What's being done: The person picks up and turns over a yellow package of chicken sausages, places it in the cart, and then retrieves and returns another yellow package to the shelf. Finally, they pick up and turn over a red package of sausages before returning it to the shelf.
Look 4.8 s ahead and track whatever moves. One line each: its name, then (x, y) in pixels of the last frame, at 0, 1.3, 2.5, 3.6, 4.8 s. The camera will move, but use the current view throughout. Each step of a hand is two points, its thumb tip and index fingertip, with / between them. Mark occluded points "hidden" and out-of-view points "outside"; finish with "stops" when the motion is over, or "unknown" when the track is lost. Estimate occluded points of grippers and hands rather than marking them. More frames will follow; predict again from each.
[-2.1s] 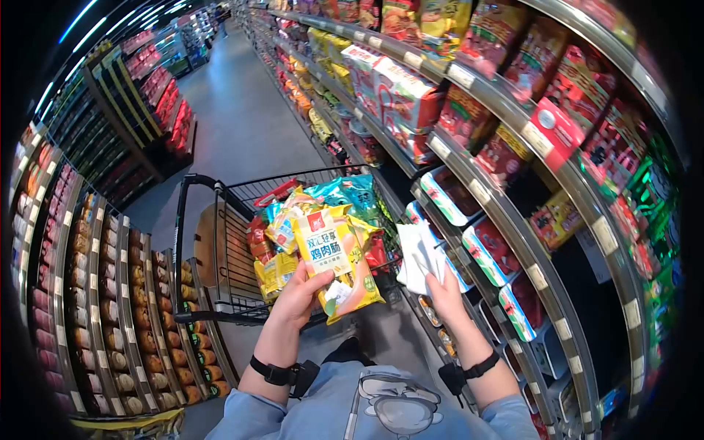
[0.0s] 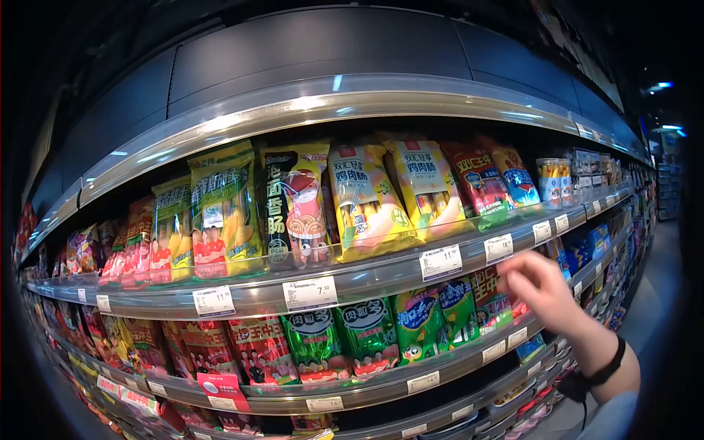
yellow chicken sausage pack with white sticker: hidden outside (289, 438) outside outside
yellow chicken sausage pack: (368, 201) (395, 174) (367, 181) (494, 353) outside

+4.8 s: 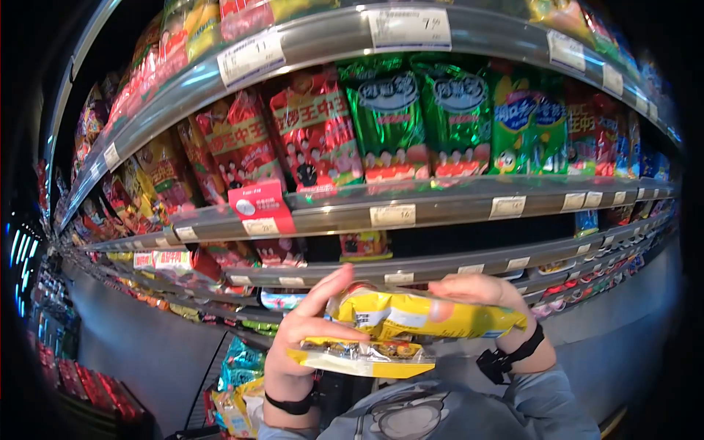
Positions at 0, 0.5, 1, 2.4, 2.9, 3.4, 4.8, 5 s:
yellow chicken sausage pack with white sticker: (363, 357) (341, 346) (337, 350) (232, 368) (254, 358) (261, 354) (288, 278) hidden
yellow chicken sausage pack: (429, 315) (423, 318) (416, 321) (310, 332) (316, 290) (315, 296) (382, 251) (371, 250)
left hand: (341, 347)/(361, 330) (321, 331)/(326, 315) (323, 338)/(329, 327) (195, 388)/(180, 341) (212, 372)/(214, 345) (215, 363)/(222, 348) (359, 303)/(342, 277) (364, 299)/(342, 269)

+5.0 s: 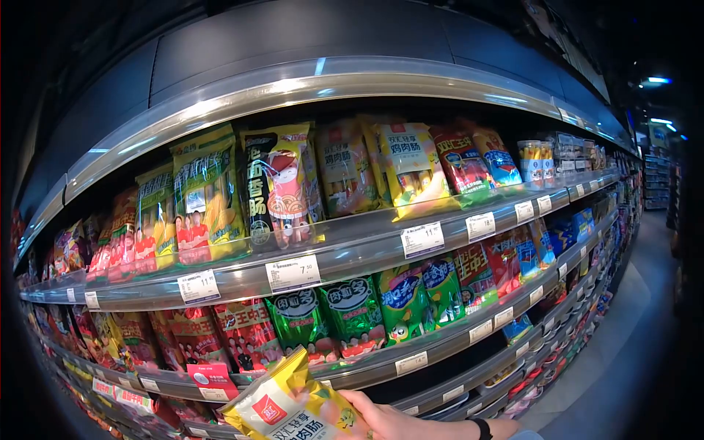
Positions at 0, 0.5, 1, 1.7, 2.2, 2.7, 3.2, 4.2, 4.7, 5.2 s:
yellow chicken sausage pack with white sticker: hidden hidden hidden hidden hidden hidden (266, 397) (239, 415) (223, 416) (222, 410)
yellow chicken sausage pack: (295, 412) (282, 408) (244, 421) (241, 418) (259, 414) (317, 400) (335, 407) (302, 404) (281, 403) (275, 398)
yellow chicken sausage pack: (411, 165) (411, 165) (402, 165) (366, 147) (411, 229) (405, 360) (420, 365) (448, 269) (356, 161) (337, 165)
left hand: outside/(280, 426) outside/(259, 418) outside/(235, 427) outside/(226, 427) (300, 430)/(267, 400) (325, 432)/(306, 400) (338, 432)/(321, 405) outside/(289, 412) outside/(273, 411) (294, 409)/(266, 374)
right hand: (340, 439)/(335, 391) (373, 349)/(379, 297) (402, 184)/(435, 161) (409, 182)/(383, 151) (463, 252)/(451, 212) (450, 347)/(419, 327) (457, 351)/(426, 345) (468, 272)/(440, 259) (355, 150)/(351, 162) (354, 221)/(357, 205)

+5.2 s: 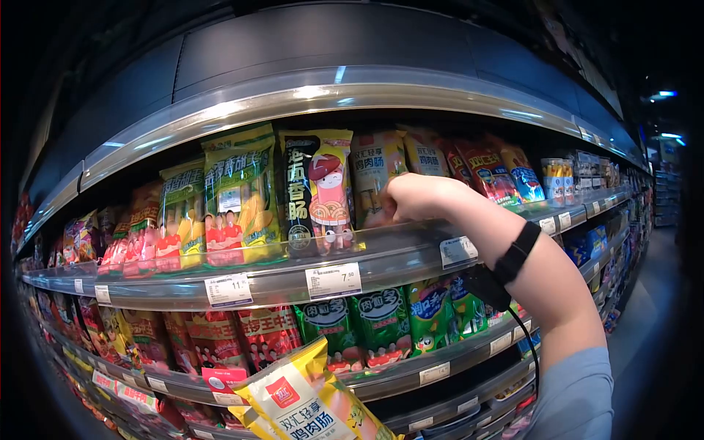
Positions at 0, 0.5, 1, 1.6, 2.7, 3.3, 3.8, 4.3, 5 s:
yellow chicken sausage pack with white sticker: (251, 420) (254, 423) (270, 410) (324, 404) (470, 174) (445, 174) stops
yellow chicken sausage pack: (308, 407) (315, 409) (348, 381) (388, 171) (383, 165) stops
left hand: (328, 418)/(296, 382) (336, 404)/(299, 364) (346, 421)/(304, 384) (319, 409)/(303, 387) (475, 206)/(433, 180) (433, 208)/(418, 198) (409, 213)/(402, 207) outside unknown
right hand: (392, 231)/(395, 214) (376, 208)/(394, 207) (410, 419)/(409, 376) (397, 186)/(403, 186) (491, 174)/(485, 163) (459, 212)/(452, 188) (481, 180)/(483, 170) outside outside

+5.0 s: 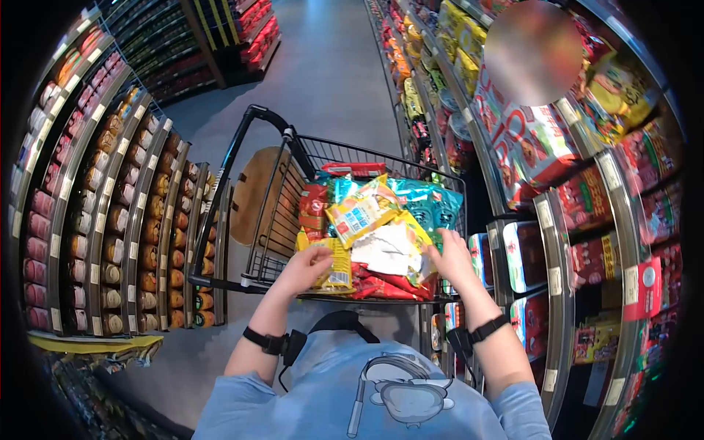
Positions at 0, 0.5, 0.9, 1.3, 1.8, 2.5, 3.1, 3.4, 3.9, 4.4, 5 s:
yellow chicken sausage pack with white sticker: (416, 240) (424, 250) (452, 241) (501, 312) (541, 382) (581, 424) hidden hidden hidden hidden hidden
left hand: (332, 263)/(332, 255) (346, 227)/(341, 228) (434, 217)/(438, 215) (510, 279)/(515, 277) (561, 352)/(565, 349) (568, 427)/(573, 411) unknown
right hand: (432, 248)/(443, 236) (426, 251)/(440, 246) (474, 261)/(473, 250) (548, 311)/(542, 287) (582, 382)/(578, 370) outside/(587, 426) unknown

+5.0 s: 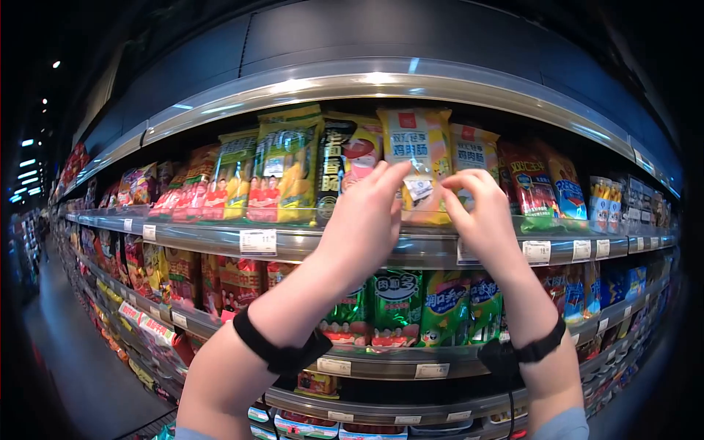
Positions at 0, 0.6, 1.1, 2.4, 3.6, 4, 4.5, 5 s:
yellow chicken sausage pack: outside outside outside outside (387, 340) (517, 200) (495, 162) (488, 174)
left hand: (393, 203)/(404, 169) outside/(215, 439) outside (144, 430)/(134, 419) (365, 391)/(350, 355) (490, 233)/(480, 202) (474, 195)/(474, 166) (452, 208)/(470, 166)
right hand: (450, 197)/(450, 188) outside/(249, 436) outside outside (405, 395)/(446, 347) (532, 233)/(539, 203) (507, 193)/(506, 162) (503, 212)/(508, 196)

